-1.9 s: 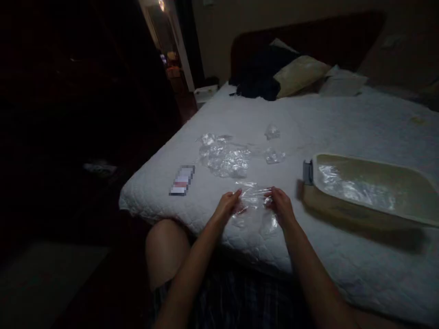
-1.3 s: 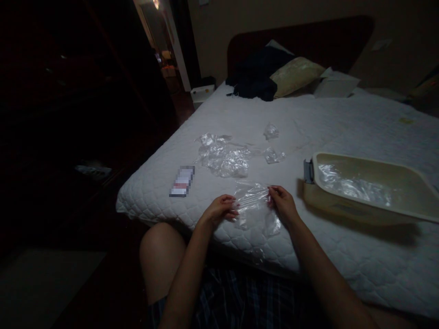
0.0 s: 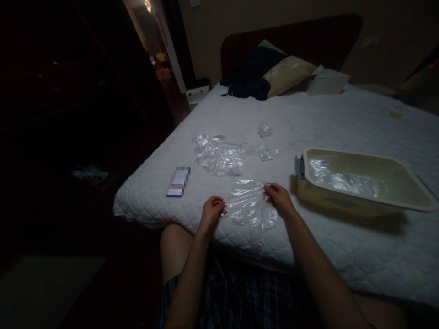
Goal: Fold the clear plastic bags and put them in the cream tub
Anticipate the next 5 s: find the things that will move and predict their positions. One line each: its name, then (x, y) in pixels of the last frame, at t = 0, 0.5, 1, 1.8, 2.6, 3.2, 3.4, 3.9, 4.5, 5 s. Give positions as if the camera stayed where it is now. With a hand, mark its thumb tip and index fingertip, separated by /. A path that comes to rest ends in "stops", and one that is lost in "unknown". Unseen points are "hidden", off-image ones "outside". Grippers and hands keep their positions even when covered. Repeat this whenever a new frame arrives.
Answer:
left hand: (226, 202)/(222, 201) (219, 192)/(220, 198) (237, 180)/(233, 186) (234, 179)/(233, 185) (227, 175)/(230, 182) (232, 179)/(231, 185) (232, 178)/(230, 186) (231, 204)/(230, 204) (240, 221)/(241, 217) (237, 222)/(234, 224)

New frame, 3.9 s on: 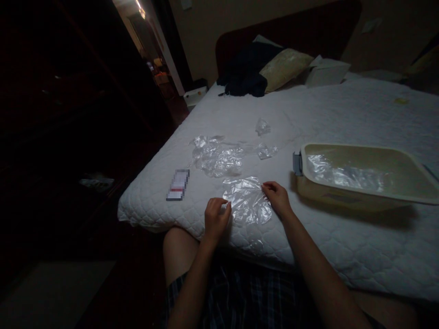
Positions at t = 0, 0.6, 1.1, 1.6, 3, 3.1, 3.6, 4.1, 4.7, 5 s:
clear plastic bag: (248, 202) (247, 204) (246, 204) (246, 205) (245, 204) (246, 204) (252, 203) (250, 203) (254, 214) (253, 212)
left hand: (229, 205)/(229, 205) (239, 222)/(240, 218) (236, 223)/(233, 225) (235, 218)/(228, 219) (223, 218)/(220, 229) (227, 212)/(224, 220) (247, 197)/(245, 200) (248, 197)/(245, 202) (244, 193)/(244, 198) (228, 188)/(228, 190)
right hand: (263, 186)/(263, 186) (260, 190)/(260, 191) (261, 189)/(262, 190) (261, 189)/(262, 190) (261, 188)/(262, 188) (261, 187)/(263, 189) (265, 187)/(266, 189) (264, 214)/(263, 215) (284, 242)/(290, 248) (286, 200)/(291, 209)

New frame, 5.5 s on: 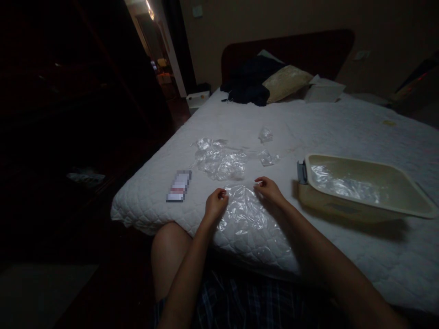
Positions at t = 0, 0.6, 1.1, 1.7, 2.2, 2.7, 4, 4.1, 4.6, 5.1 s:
clear plastic bag: (248, 216) (246, 213) (252, 207) (252, 204) (251, 201) (247, 203) (251, 206) (252, 207) (253, 208) (255, 205)
left hand: (227, 196)/(227, 193) (222, 204)/(226, 203) (216, 207)/(220, 205) (224, 210)/(226, 208) (225, 208)/(225, 210) (225, 207)/(224, 210) (280, 229)/(277, 229) (297, 239)/(293, 237) (301, 232)/(300, 231) (258, 207)/(259, 201)
right hand: (255, 185)/(255, 182) (257, 186)/(257, 180) (223, 229)/(224, 227) (234, 210)/(231, 206) (233, 208)/(231, 203) (237, 203)/(235, 198) (282, 197)/(281, 196) (282, 197)/(282, 196) (282, 197)/(282, 196) (284, 201)/(281, 199)

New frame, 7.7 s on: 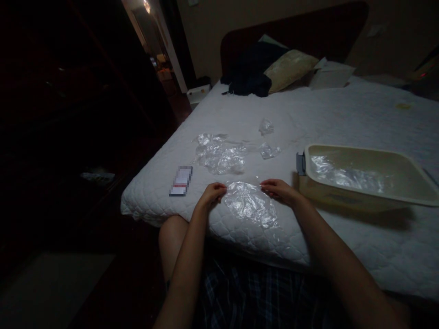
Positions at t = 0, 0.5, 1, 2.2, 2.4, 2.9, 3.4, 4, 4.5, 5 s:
left hand: (228, 189)/(227, 190) (229, 185)/(228, 182) (229, 190)/(229, 191) (226, 197)/(228, 196) (227, 195)/(228, 195) (223, 191)/(225, 190) (239, 200)/(240, 203) (231, 202)/(231, 206) (232, 188)/(230, 190) (232, 197)/(231, 194)
right hand: (262, 185)/(261, 186) (264, 186)/(265, 185) (264, 188)/(264, 185) (268, 193)/(267, 194) (268, 193)/(267, 196) (273, 186)/(267, 183) (256, 195)/(255, 197) (269, 196)/(272, 199) (263, 188)/(265, 188) (265, 194)/(265, 190)

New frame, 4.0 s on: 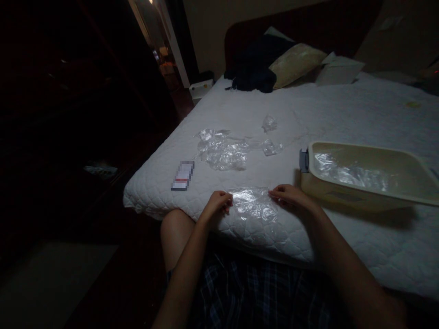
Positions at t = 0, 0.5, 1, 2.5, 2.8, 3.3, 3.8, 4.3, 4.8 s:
left hand: (231, 197)/(231, 202) (233, 185)/(231, 186) (233, 193)/(232, 190) (242, 198)/(242, 200) (241, 199)/(242, 201) (241, 198)/(242, 201) (239, 196)/(241, 200) (232, 196)/(231, 200) (236, 200)/(234, 198)
right hand: (271, 192)/(273, 196) (264, 185)/(267, 185) (266, 191)/(266, 187) (256, 190)/(254, 193) (264, 195)/(264, 197) (248, 194)/(247, 193) (270, 190)/(267, 194) (273, 194)/(276, 202) (269, 197)/(271, 197)

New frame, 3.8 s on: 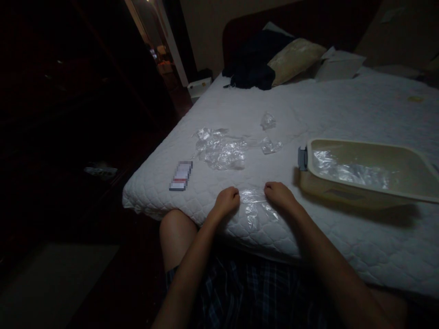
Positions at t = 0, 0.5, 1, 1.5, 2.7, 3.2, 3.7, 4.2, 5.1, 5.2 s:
left hand: (237, 196)/(239, 199) (230, 196)/(229, 200) (234, 200)/(232, 198) (233, 198)/(231, 196) (231, 200)/(228, 197) (229, 202)/(230, 201) (226, 206)/(230, 206) (237, 208)/(239, 210) (237, 212)/(235, 213) (236, 209)/(233, 213)
right hand: (268, 190)/(266, 193) (271, 193)/(275, 201) (267, 196)/(270, 196) (266, 196)/(267, 193) (267, 198)/(269, 197) (271, 198)/(269, 198) (276, 207)/(269, 205) (270, 201)/(261, 201) (273, 205)/(271, 206) (274, 204)/(271, 204)

